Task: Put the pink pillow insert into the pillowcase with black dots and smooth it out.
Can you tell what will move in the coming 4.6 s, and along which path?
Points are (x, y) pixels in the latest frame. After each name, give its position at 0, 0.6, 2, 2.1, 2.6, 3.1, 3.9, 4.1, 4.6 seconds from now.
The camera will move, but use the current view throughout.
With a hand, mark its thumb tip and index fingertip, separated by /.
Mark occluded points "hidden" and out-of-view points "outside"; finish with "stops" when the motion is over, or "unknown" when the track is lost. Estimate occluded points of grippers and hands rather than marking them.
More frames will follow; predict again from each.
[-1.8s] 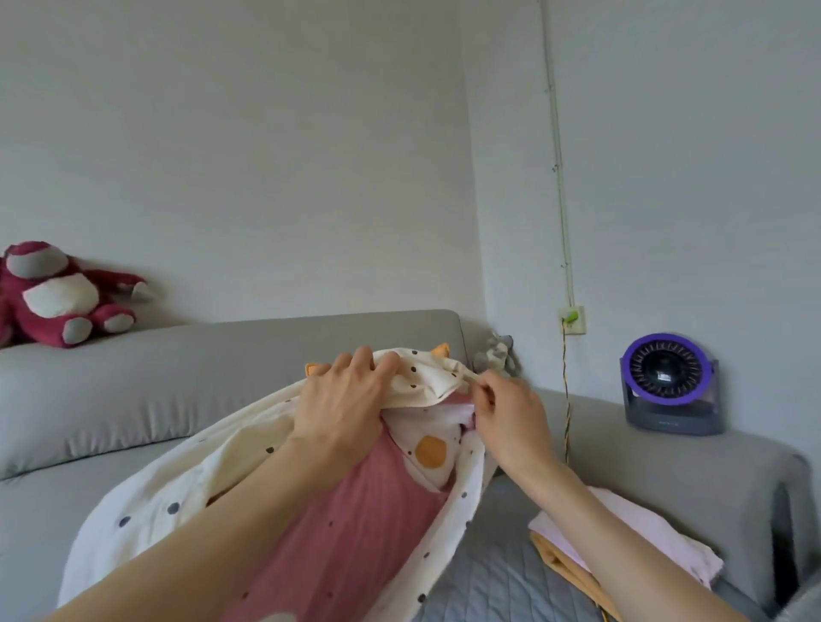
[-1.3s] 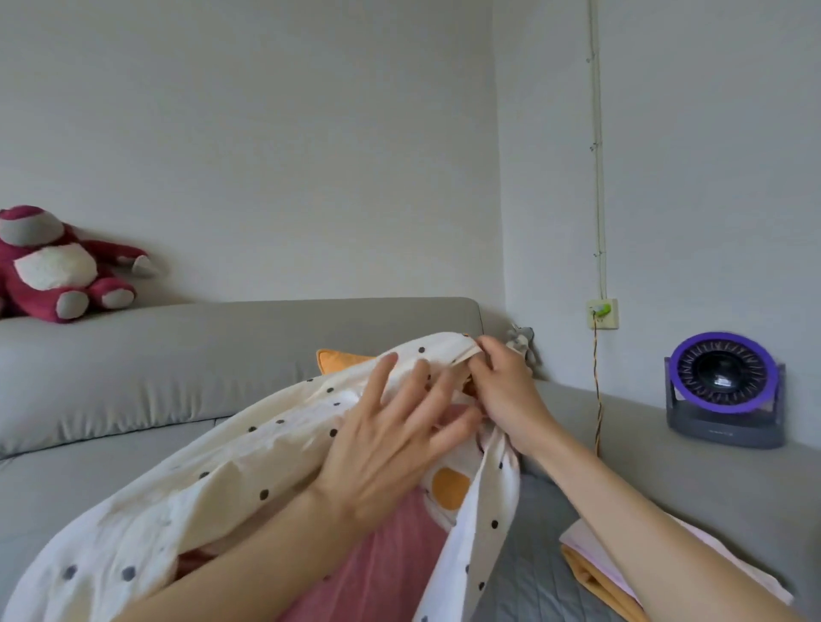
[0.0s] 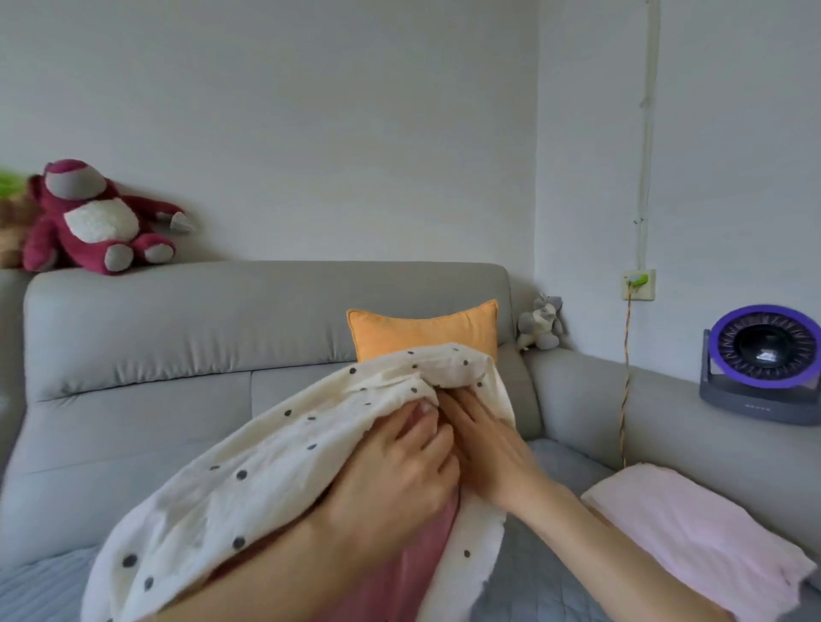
white pillowcase with black dots: (295, 442) (320, 374) (300, 551) (290, 558) (289, 549) (317, 471) (479, 583) (453, 582) outside
pink pillow insert: (404, 571) (296, 509) (282, 435) (265, 441) (285, 470) (308, 541) outside outside outside
left hand: (430, 470)/(428, 454) (281, 443)/(304, 402) (84, 431)/(107, 378) (77, 406)/(69, 361) (124, 534)/(134, 437) (174, 469)/(172, 437) (258, 507)/(254, 531) (213, 502)/(220, 540) outside
right hand: (429, 431)/(423, 381) (303, 532)/(309, 453) (306, 451)/(324, 404) (290, 462)/(308, 410) (311, 473)/(333, 424) (332, 548)/(347, 488) outside/(289, 579) outside/(251, 593) outside

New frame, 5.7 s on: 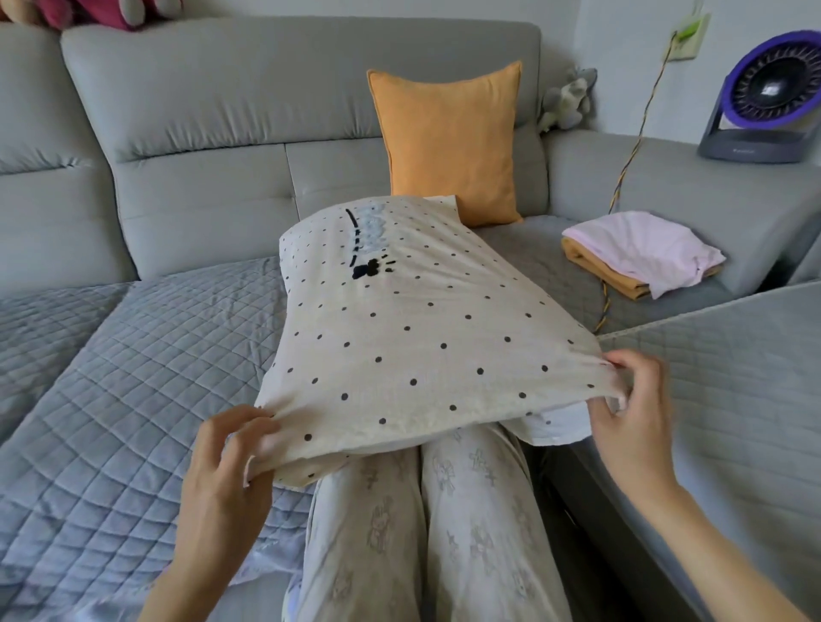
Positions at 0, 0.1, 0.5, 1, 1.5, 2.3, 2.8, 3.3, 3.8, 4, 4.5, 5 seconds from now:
white pillowcase with black dots: (417, 333) (417, 338) (417, 308) (398, 246) (361, 207) (381, 192) (373, 211) (375, 243) (386, 294) (395, 300) (437, 245) (406, 146)
pink pillow insert: hidden hidden hidden (407, 297) (397, 264) (404, 265) (395, 272) (410, 293) (412, 360) (426, 368) (457, 301) (399, 120)
left hand: (264, 456)/(282, 420) (290, 464)/(257, 418) (311, 317)/(281, 302) (319, 286)/(255, 256) (247, 257)/(248, 235) (222, 284)/(247, 255) (226, 167)/(241, 171) (315, 332)/(325, 336) (310, 401)/(343, 451) (326, 378)/(345, 371) (321, 201)/(341, 200) (276, 32)/(297, 40)
right hand: (595, 385)/(604, 354) (582, 394)/(609, 361) (481, 375)/(511, 295) (401, 253)/(395, 182) (381, 201)/(367, 130) (379, 187)/(367, 129) (385, 227)/(368, 162) (388, 227)/(388, 181) (419, 322)/(408, 265) (427, 330)/(408, 270) (522, 358)/(532, 284) (548, 66)/(548, 80)

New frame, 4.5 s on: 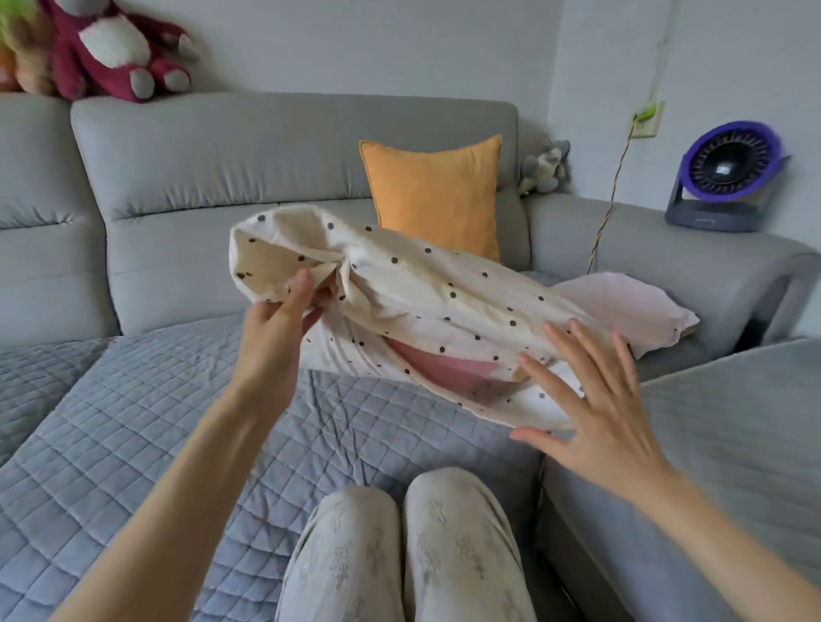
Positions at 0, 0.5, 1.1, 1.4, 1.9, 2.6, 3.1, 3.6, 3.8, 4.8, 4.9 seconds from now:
white pillowcase with black dots: (423, 314) (394, 217) (359, 186) (341, 135) (340, 34) (366, 26) (373, 57) (367, 120) (373, 128) (361, 152) (351, 150)
pink pillow insert: (443, 369) (388, 194) hidden hidden hidden hidden hidden (303, 18) (311, 31) hidden hidden
left hand: (310, 273)/(330, 271) (274, 117)/(294, 125) (231, 126)/(235, 139) outside/(168, 2) outside outside outside (264, 75)/(282, 90) (277, 85)/(298, 88) (262, 78)/(227, 96) (263, 59)/(207, 97)
right hand: (509, 427)/(516, 353) (525, 150)/(525, 160) (480, 82)/(479, 88) outside outside outside outside outside outside (292, 72)/(325, 66) (299, 60)/(337, 63)

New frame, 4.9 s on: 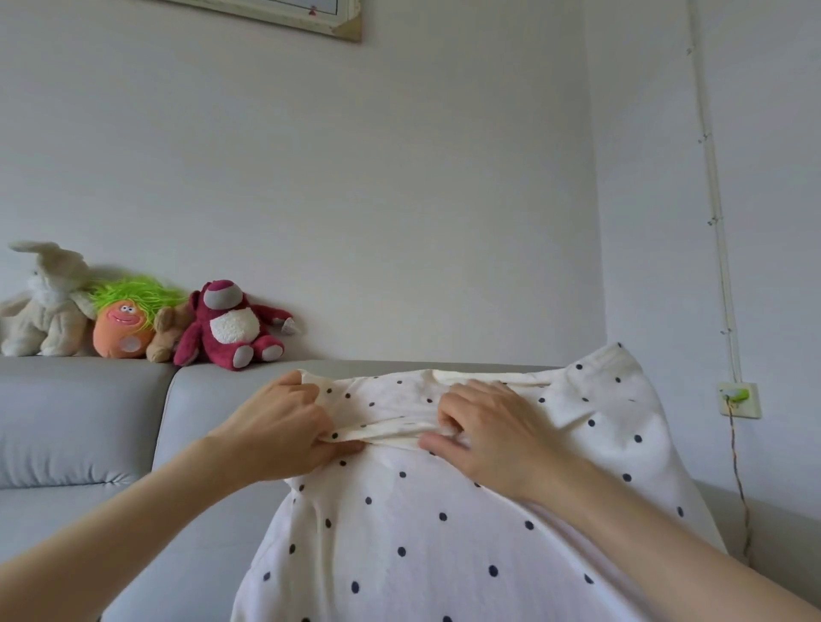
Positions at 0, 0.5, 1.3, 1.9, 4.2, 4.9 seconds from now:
white pillowcase with black dots: (462, 539) (478, 500) (476, 475) outside outside outside
left hand: (370, 425)/(299, 448) (346, 360)/(290, 372) (324, 287)/(278, 291) (322, 363)/(308, 398) outside outside
right hand: (409, 429)/(451, 432) (497, 358)/(565, 343) (659, 249)/(633, 286) (668, 490)/(660, 507) (399, 508)/(398, 496) outside

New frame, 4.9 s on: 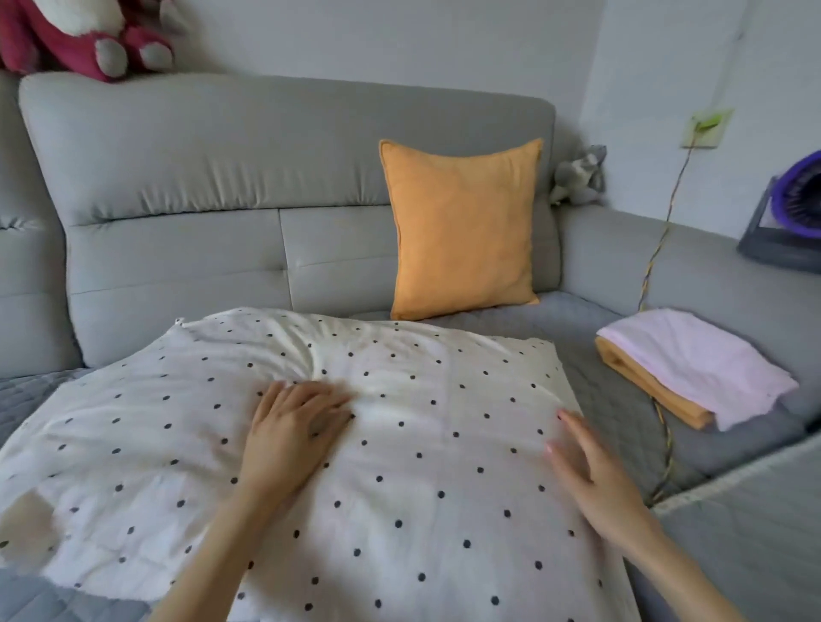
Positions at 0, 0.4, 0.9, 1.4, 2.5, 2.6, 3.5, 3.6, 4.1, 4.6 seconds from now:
white pillowcase with black dots: (359, 462) (374, 465) (358, 457) (366, 478) (337, 480) (337, 476) (354, 431) (338, 434) (368, 426) (338, 418)
left hand: (349, 411)/(342, 406) (329, 385)/(316, 391) (259, 377)/(250, 388) (295, 435)/(264, 409) (206, 559)/(209, 562) (205, 551)/(207, 548) (230, 522)/(238, 545) (190, 525)/(187, 528) (88, 506)/(94, 509) (45, 450)/(50, 445)
right hand: (542, 436)/(548, 409) (599, 473)/(592, 485) (576, 476)/(577, 488) (630, 599)/(584, 617) outside/(551, 609) (576, 598)/(539, 578) (577, 442)/(614, 431) (563, 432)/(587, 408) (321, 462)/(339, 407) (326, 432)/(337, 408)

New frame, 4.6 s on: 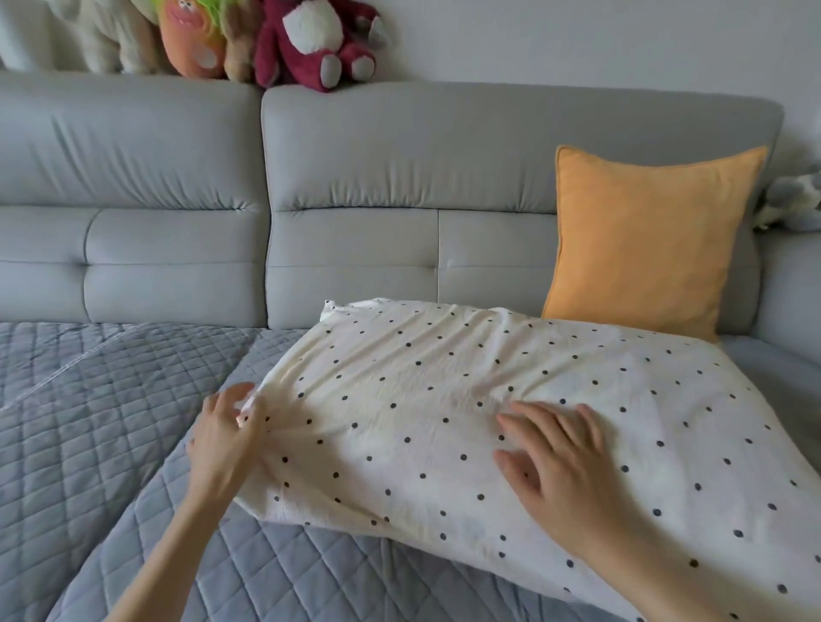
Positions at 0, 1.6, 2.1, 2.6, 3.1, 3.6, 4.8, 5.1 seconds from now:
white pillowcase with black dots: (507, 430) (493, 457) (497, 435) (502, 334) (537, 370) (536, 376) (702, 437) (697, 479)
left hand: (265, 395)/(261, 389) (308, 392)/(296, 403) (304, 365)/(310, 366) (464, 446)/(435, 447) (424, 502)/(416, 434) (361, 485)/(360, 494) (597, 517)/(572, 515) (483, 410)/(479, 410)
right hand: (500, 442)/(504, 419) (671, 553)/(737, 512) (730, 424)/(730, 428) (598, 205)/(596, 176) (552, 568)/(578, 473) (708, 548)/(672, 523) outside (753, 430)/(765, 402)

